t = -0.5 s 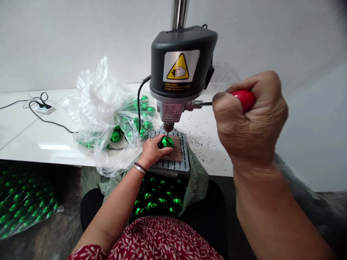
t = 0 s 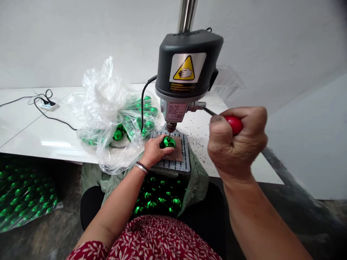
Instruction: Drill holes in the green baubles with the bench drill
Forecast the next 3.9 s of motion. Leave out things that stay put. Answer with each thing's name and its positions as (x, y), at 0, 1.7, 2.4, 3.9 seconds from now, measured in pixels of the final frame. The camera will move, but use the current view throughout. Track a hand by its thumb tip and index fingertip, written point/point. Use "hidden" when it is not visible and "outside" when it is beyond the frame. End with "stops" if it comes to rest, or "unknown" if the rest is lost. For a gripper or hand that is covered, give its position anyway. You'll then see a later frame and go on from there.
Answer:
drill feed lever with red knob: (232, 125) (246, 89) (245, 90) (241, 112)
shiny green bauble: hidden hidden (149, 141) (169, 143)
left hand: (172, 149)/(168, 136) (129, 136)/(130, 135) (146, 142)/(146, 128) (171, 149)/(167, 137)
right hand: (217, 117)/(222, 123) (222, 86)/(230, 85) (225, 85)/(233, 87) (221, 107)/(228, 111)

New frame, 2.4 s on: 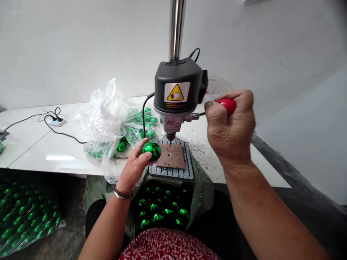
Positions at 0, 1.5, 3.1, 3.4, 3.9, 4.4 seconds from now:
drill feed lever with red knob: (226, 107) (226, 124) (227, 86) stops
shiny green bauble: (152, 151) (171, 152) hidden hidden hidden hidden
shiny green bauble: (121, 145) (121, 145) hidden hidden (125, 152) (163, 155)
left hand: (150, 152)/(148, 139) (174, 158)/(168, 147) (123, 149)/(127, 144) (125, 148)/(122, 141) (119, 153)/(126, 142) (167, 158)/(162, 148)
right hand: (210, 104)/(217, 104) (210, 120)/(216, 123) (209, 84)/(214, 87) unknown

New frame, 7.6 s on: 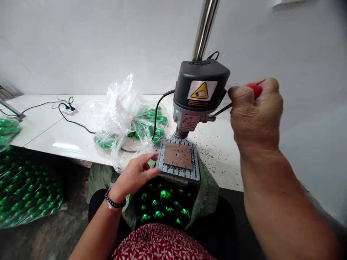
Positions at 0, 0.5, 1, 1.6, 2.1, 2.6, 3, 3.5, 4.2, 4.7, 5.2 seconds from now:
drill feed lever with red knob: (253, 91) (251, 92) (253, 94) (252, 93) (254, 92) (253, 107) (254, 106) (253, 106) (251, 119) (246, 129) (235, 144)
shiny green bauble: hidden hidden (140, 141) (173, 146) (178, 150) (177, 150) (175, 147) (175, 147) (179, 151) stops
left hand: (155, 166)/(156, 154) (144, 137)/(143, 131) (135, 136)/(140, 137) (178, 148)/(174, 144) (180, 156)/(176, 143) (182, 155)/(175, 144) (180, 151)/(176, 145) (180, 152)/(175, 144) (180, 158)/(177, 144) stops
right hand: (233, 90)/(239, 93) (229, 90)/(237, 92) (233, 90)/(241, 93) (238, 85)/(241, 93) (236, 87)/(244, 93) (237, 101)/(244, 105) (237, 102)/(245, 105) (232, 100)/(247, 105) (233, 113)/(239, 115) (231, 124)/(239, 128) (223, 137)/(227, 139)

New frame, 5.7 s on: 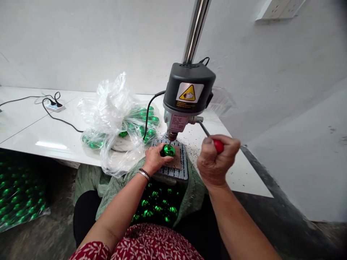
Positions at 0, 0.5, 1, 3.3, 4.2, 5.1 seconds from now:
drill feed lever with red knob: (217, 146) (236, 101) (231, 109) hidden (237, 93) (237, 92)
shiny green bauble: hidden hidden hidden hidden (154, 154) (164, 149)
left hand: (172, 158)/(168, 146) (170, 157)/(169, 149) (153, 163)/(154, 151) (127, 136)/(127, 132) (157, 156)/(153, 147) (168, 154)/(166, 143)
right hand: (208, 136)/(211, 136) (219, 97)/(225, 103) (220, 101)/(222, 109) unknown

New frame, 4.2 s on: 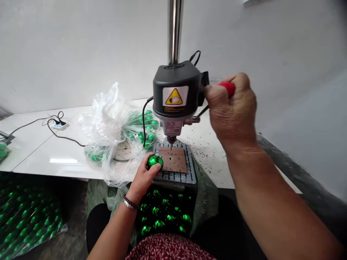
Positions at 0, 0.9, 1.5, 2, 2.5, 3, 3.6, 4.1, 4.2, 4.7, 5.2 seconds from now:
drill feed lever with red knob: (227, 90) (226, 89) (227, 89) (228, 98) (226, 128) (221, 142) (228, 101) (229, 96) stops
shiny green bauble: (155, 162) (165, 154) (170, 155) (171, 156) (171, 155) (171, 155) (170, 156) (156, 189) hidden hidden hidden
left hand: (158, 164)/(154, 154) (171, 160)/(168, 148) (176, 162)/(172, 148) (176, 162)/(173, 151) (176, 162)/(172, 151) (176, 162)/(171, 149) (176, 162)/(171, 151) (159, 197)/(157, 168) (145, 180)/(144, 162) (147, 150)/(151, 145) (123, 158)/(129, 150)
right hand: (209, 86)/(217, 93) (209, 82)/(222, 92) (209, 84)/(224, 93) (209, 96)/(220, 101) (212, 124)/(217, 130) (208, 135)/(211, 137) (211, 101)/(216, 106) (212, 94)/(214, 98) (213, 93)/(215, 97) (211, 95)/(218, 96) (210, 97)/(218, 98)

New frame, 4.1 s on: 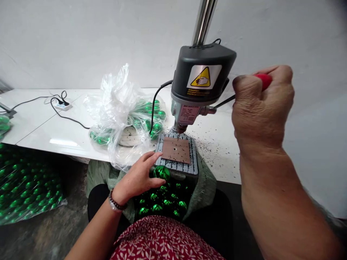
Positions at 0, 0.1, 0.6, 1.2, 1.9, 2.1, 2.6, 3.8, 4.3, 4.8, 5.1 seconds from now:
drill feed lever with red knob: (262, 81) (263, 81) (262, 83) (262, 84) (260, 85) (260, 86) (262, 86) (264, 88) (264, 89) (251, 115) (247, 121)
shiny green bauble: hidden hidden hidden (136, 142) (171, 158) (167, 147) (170, 142) (171, 142) (178, 144) stops
left hand: (164, 180)/(164, 154) (152, 163)/(151, 147) (152, 138)/(157, 133) (133, 140)/(137, 134) (171, 154)/(168, 152) (172, 149)/(165, 141) (176, 146)/(170, 136) (176, 144)/(169, 135) (184, 150)/(180, 140) stops
right hand: (242, 78)/(244, 83) (243, 78)/(245, 82) (241, 79)/(249, 82) (239, 81)/(249, 83) (235, 83)/(249, 86) (234, 82)/(249, 85) (237, 80)/(255, 85) (243, 81)/(256, 87) (244, 83)/(255, 90) (236, 111)/(244, 113) (234, 117)/(231, 120)

